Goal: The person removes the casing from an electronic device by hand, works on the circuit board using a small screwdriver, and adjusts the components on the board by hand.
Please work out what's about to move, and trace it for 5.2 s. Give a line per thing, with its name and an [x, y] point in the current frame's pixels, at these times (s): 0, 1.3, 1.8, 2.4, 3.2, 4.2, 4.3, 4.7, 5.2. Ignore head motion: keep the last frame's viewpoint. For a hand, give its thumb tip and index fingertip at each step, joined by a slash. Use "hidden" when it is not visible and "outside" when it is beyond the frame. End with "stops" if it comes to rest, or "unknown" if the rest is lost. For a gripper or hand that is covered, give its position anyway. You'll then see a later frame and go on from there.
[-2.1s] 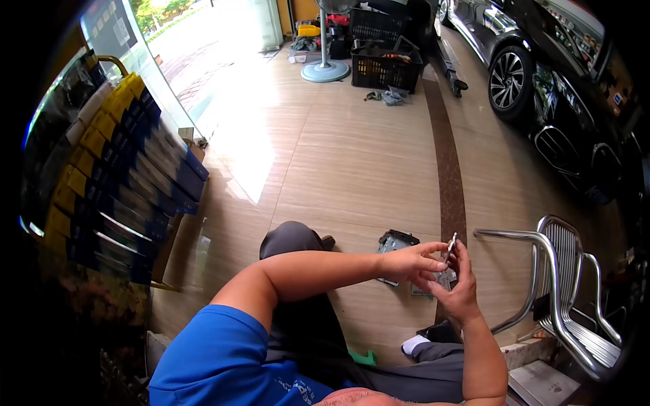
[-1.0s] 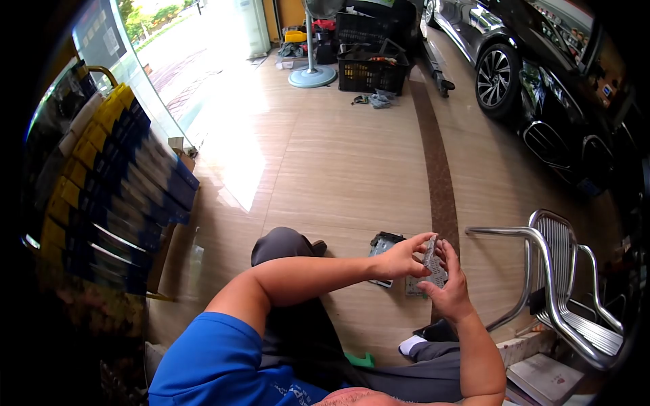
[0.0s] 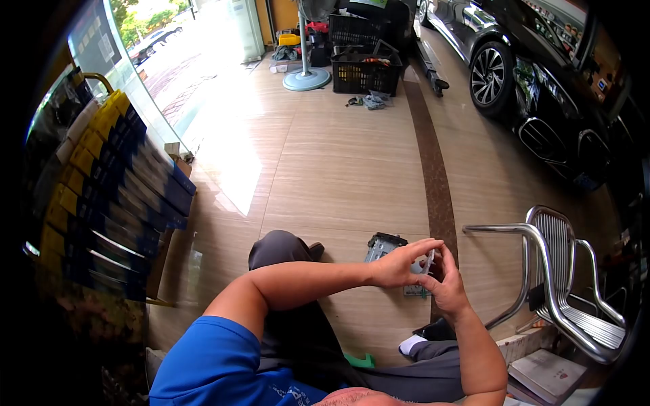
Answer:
left hand: [424, 284]/[442, 242] [428, 271]/[437, 247] [428, 274]/[432, 236] [430, 265]/[436, 240] [425, 248]/[439, 252] [429, 270]/[435, 239] [429, 268]/[436, 239] [424, 286]/[436, 247] [422, 289]/[444, 248]
right hand: [420, 279]/[436, 241] [415, 290]/[445, 240] [418, 285]/[445, 240] [417, 283]/[445, 240] [418, 283]/[440, 241] [425, 272]/[442, 245] [428, 269]/[438, 244] [440, 260]/[427, 249] [435, 266]/[436, 246]

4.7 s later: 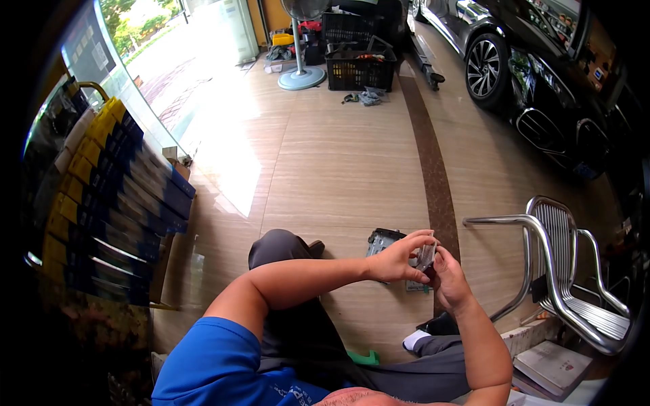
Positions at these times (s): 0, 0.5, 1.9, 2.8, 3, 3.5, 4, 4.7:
perforated metal bracket: [427, 261] [424, 264] [438, 268] [439, 267] [440, 266] [437, 264] [437, 258] [428, 259]
left hand: [424, 281]/[435, 241] [422, 284]/[443, 241] [431, 258]/[439, 249] [429, 269]/[441, 239] [429, 264]/[441, 236] [429, 255]/[434, 229] [429, 266]/[427, 226] [423, 276]/[440, 233]
right hand: [439, 254]/[426, 243] [435, 260]/[435, 239] [419, 274]/[442, 235] [420, 275]/[446, 236] [420, 274]/[448, 235] [423, 272]/[448, 235] [434, 268]/[442, 242] [442, 252]/[424, 253]

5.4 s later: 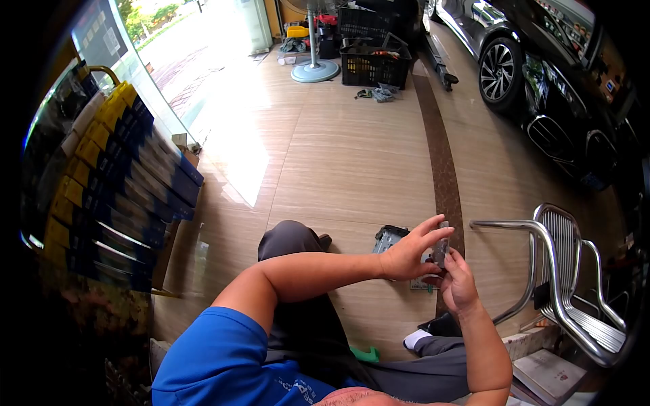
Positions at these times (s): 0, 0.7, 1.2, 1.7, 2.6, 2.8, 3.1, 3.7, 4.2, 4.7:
perforated metal bracket: [440, 257] [445, 260] [445, 262] [443, 261] [448, 258] [453, 256] [448, 259] stops
small metal heat sink plate: [443, 239] [445, 236] [443, 238] [443, 243] [436, 255] hidden hidden hidden hidden hidden
left hand: [433, 268]/[452, 230] [440, 252]/[441, 231] [440, 265]/[447, 227] [431, 268]/[442, 228] [432, 274]/[446, 240] [437, 265]/[442, 244] [440, 268]/[444, 247] [439, 271]/[448, 244] [440, 267]/[449, 245] [441, 256]/[447, 247]
right hand: [449, 253]/[439, 246] [432, 264]/[445, 240] [426, 268]/[446, 241] [435, 271]/[463, 235] [436, 274]/[468, 233] [440, 271]/[473, 233] [435, 274]/[462, 237] [431, 278]/[460, 235] [431, 278]/[456, 236] [430, 275]/[454, 238]

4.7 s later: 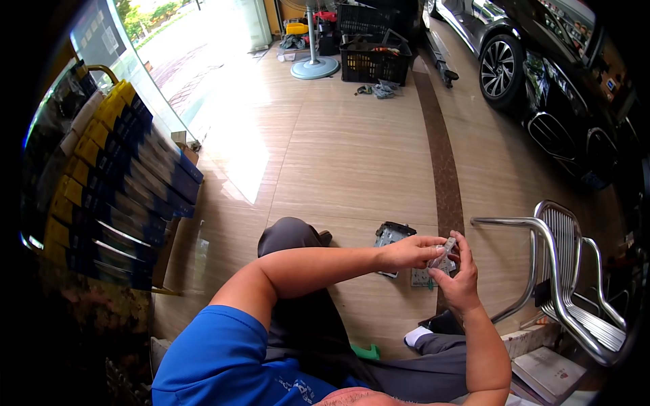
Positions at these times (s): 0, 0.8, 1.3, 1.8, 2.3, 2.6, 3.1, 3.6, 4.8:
small metal heat sink plate: hidden hidden hidden [431, 255] [434, 254] [436, 254] [441, 243] [437, 247] [428, 261]
left hand: [442, 252]/[448, 243] [440, 274]/[452, 246] [436, 279]/[448, 248] [432, 280]/[444, 238] [428, 278]/[446, 236] [428, 277]/[445, 239] [437, 251]/[437, 241] [438, 251]/[432, 236] [423, 277]/[443, 244]
right hand: [431, 271]/[455, 234] [444, 260]/[456, 239] [452, 255]/[453, 253] [455, 254]/[458, 244] [439, 270]/[445, 251] [439, 270]/[446, 253] [433, 273]/[452, 246] [428, 276]/[447, 247] [438, 273]/[452, 247]

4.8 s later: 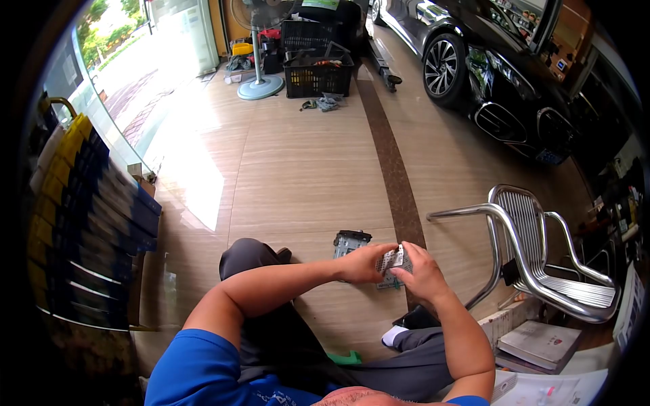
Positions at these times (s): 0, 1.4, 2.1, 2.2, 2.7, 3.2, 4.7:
small metal heat sink plate: [383, 262] [381, 251] [380, 246] [380, 246] [383, 250] [387, 253] hidden
left hand: [381, 278]/[395, 243] [388, 270]/[384, 235] [382, 263]/[381, 230] [382, 263]/[381, 229] [384, 267]/[389, 230] [380, 273]/[392, 231] [403, 267]/[406, 247]
right hand: [394, 271]/[404, 244] [391, 269]/[410, 240] [394, 268]/[406, 241] [396, 266]/[406, 242] [409, 256]/[412, 249] [397, 272]/[406, 245] [384, 276]/[396, 244]

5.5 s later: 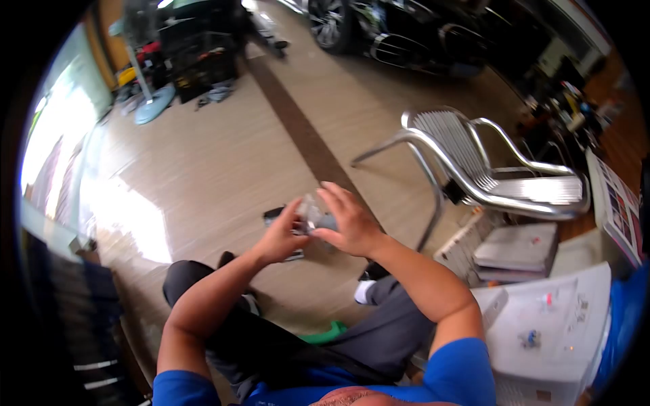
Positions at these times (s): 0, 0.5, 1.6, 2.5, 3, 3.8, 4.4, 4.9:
perforated metal bracket: [321, 218] [319, 222] [320, 222] [345, 220] [353, 227] [346, 215] stops
small metal heat sink plate: [306, 211] [303, 228] [304, 225] hidden hidden hidden hidden hidden
left hand: [310, 239]/[300, 198] [308, 246]/[306, 200] [305, 239]/[308, 200] [271, 195]/[267, 167] [261, 229]/[267, 203] [277, 218]/[278, 198] [273, 219]/[276, 196] [269, 216]/[270, 196]
right hand: [319, 232]/[322, 190] [319, 242]/[318, 200] [325, 240]/[319, 202] [347, 229]/[353, 205] [350, 234]/[362, 219] [345, 227]/[353, 219] [340, 238]/[343, 233] [339, 236]/[342, 231]

